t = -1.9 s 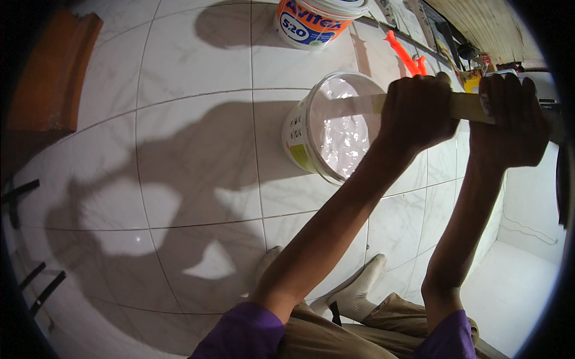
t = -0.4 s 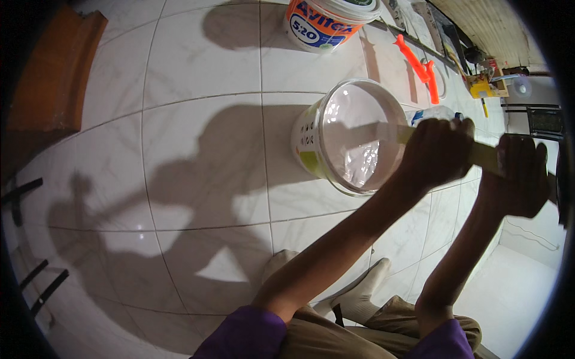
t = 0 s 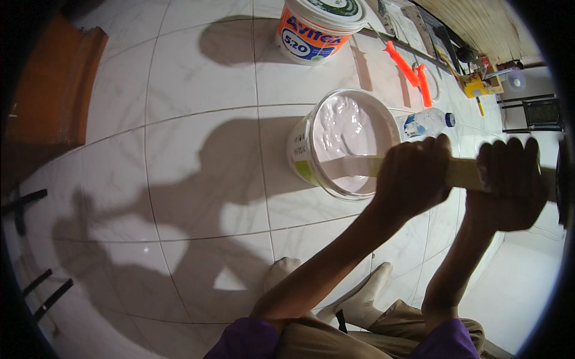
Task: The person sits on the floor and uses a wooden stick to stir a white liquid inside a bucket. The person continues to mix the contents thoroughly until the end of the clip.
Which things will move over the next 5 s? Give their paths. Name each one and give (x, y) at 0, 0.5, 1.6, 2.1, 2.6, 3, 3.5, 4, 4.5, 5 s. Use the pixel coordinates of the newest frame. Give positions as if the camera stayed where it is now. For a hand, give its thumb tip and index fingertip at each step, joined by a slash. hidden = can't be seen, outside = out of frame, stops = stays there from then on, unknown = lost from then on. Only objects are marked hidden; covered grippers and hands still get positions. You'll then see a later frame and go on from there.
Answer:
long wooden stick: (458, 172) (454, 130) (436, 113) (466, 155) (435, 128) (460, 140) (445, 151) (449, 106) (464, 171) (435, 108)
left hand: (445, 169)/(438, 156) (441, 122)/(431, 117) (429, 115)/(413, 108) (456, 153)/(445, 148) (422, 131)/(409, 124) (450, 138)/(439, 132) (433, 150)/(421, 143) (438, 105)/(430, 96) (454, 166)/(445, 161) (426, 112)/(412, 105)
right hand: (536, 162)/(526, 177) (530, 126)/(517, 140) (532, 89)/(518, 110) (533, 139)/(521, 152) (521, 96)/(510, 118) (526, 129)/(515, 136) (530, 122)/(516, 138) (527, 97)/(514, 106) (536, 150)/(524, 161) (519, 85)/(499, 78)

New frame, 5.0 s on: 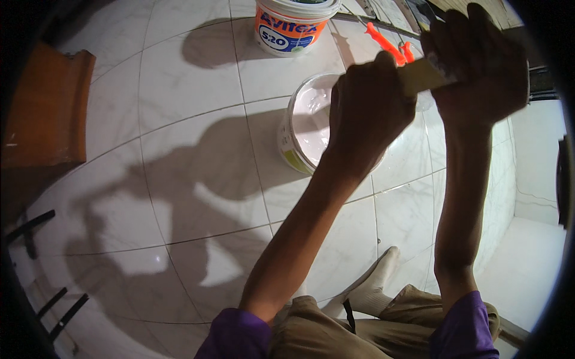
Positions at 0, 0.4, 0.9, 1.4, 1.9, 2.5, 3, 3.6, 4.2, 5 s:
long wooden stick: (413, 78) (423, 98) (458, 115) (430, 102) (454, 124) (454, 119) (440, 102) (445, 113) (452, 122) (452, 119)
left hand: (409, 85)/(393, 79) (412, 99)/(398, 92) (446, 116)/(435, 105) (415, 98)/(402, 91) (443, 125)/(428, 113) (447, 118)/(435, 106) (425, 103)/(413, 97) (435, 119)/(420, 113) (445, 127)/(432, 121) (442, 127)/(429, 122)
right hand: (498, 37)/(472, 32) (513, 72)/(493, 72) (523, 92)/(510, 98) (493, 64)/(481, 85) (522, 82)/(514, 98) (530, 101)/(518, 118) (512, 72)/(501, 92) (515, 54)/(511, 83) (528, 82)/(520, 106) (521, 65)/(515, 90)

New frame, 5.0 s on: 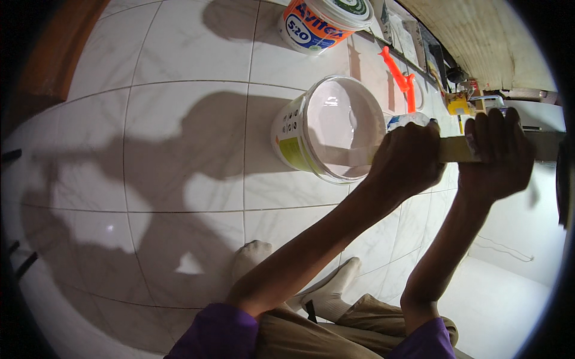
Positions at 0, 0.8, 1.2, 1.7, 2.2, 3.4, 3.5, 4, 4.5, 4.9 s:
long wooden stick: (449, 149) (442, 131) (448, 131) (428, 102) (430, 119) (418, 84) (424, 80) (429, 120) (444, 125) (427, 99)
left hand: (436, 154)/(425, 147) (429, 138)/(417, 129) (439, 130)/(429, 121) (414, 113)/(405, 106) (419, 135)/(405, 133) (402, 102)/(389, 98) (407, 95)/(393, 89) (409, 143)/(398, 132) (428, 145)/(420, 127) (405, 119)/(393, 108)
right hand: (520, 123)/(509, 140) (515, 101)/(504, 113) (516, 133)/(504, 140) (499, 74)/(485, 76) (484, 67)/(480, 83) (496, 43)/(479, 52) (499, 46)/(484, 55) (503, 79)/(496, 102) (511, 97)/(501, 116) (507, 74)/(497, 95)

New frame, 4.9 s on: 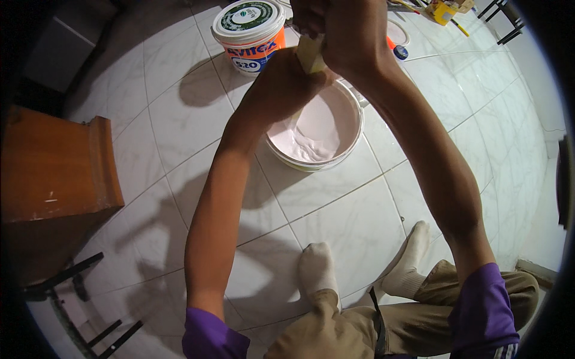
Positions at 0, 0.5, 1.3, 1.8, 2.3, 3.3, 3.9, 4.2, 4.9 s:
long wooden stick: (310, 54) (341, 71) (320, 73) (356, 63) (308, 44) (346, 59) (333, 52) (316, 74) outside
left hand: (333, 78)/(324, 76) (371, 102)/(360, 95) (355, 102)/(350, 98) (381, 91)/(362, 77) (338, 71)/(326, 62) (378, 90)/(363, 83) (366, 77)/(351, 64) (360, 90)/(343, 87) (373, 30)/(352, 48)
right hand: outside outside outside outside/(395, 3) outside outside outside outside/(318, 8) unknown

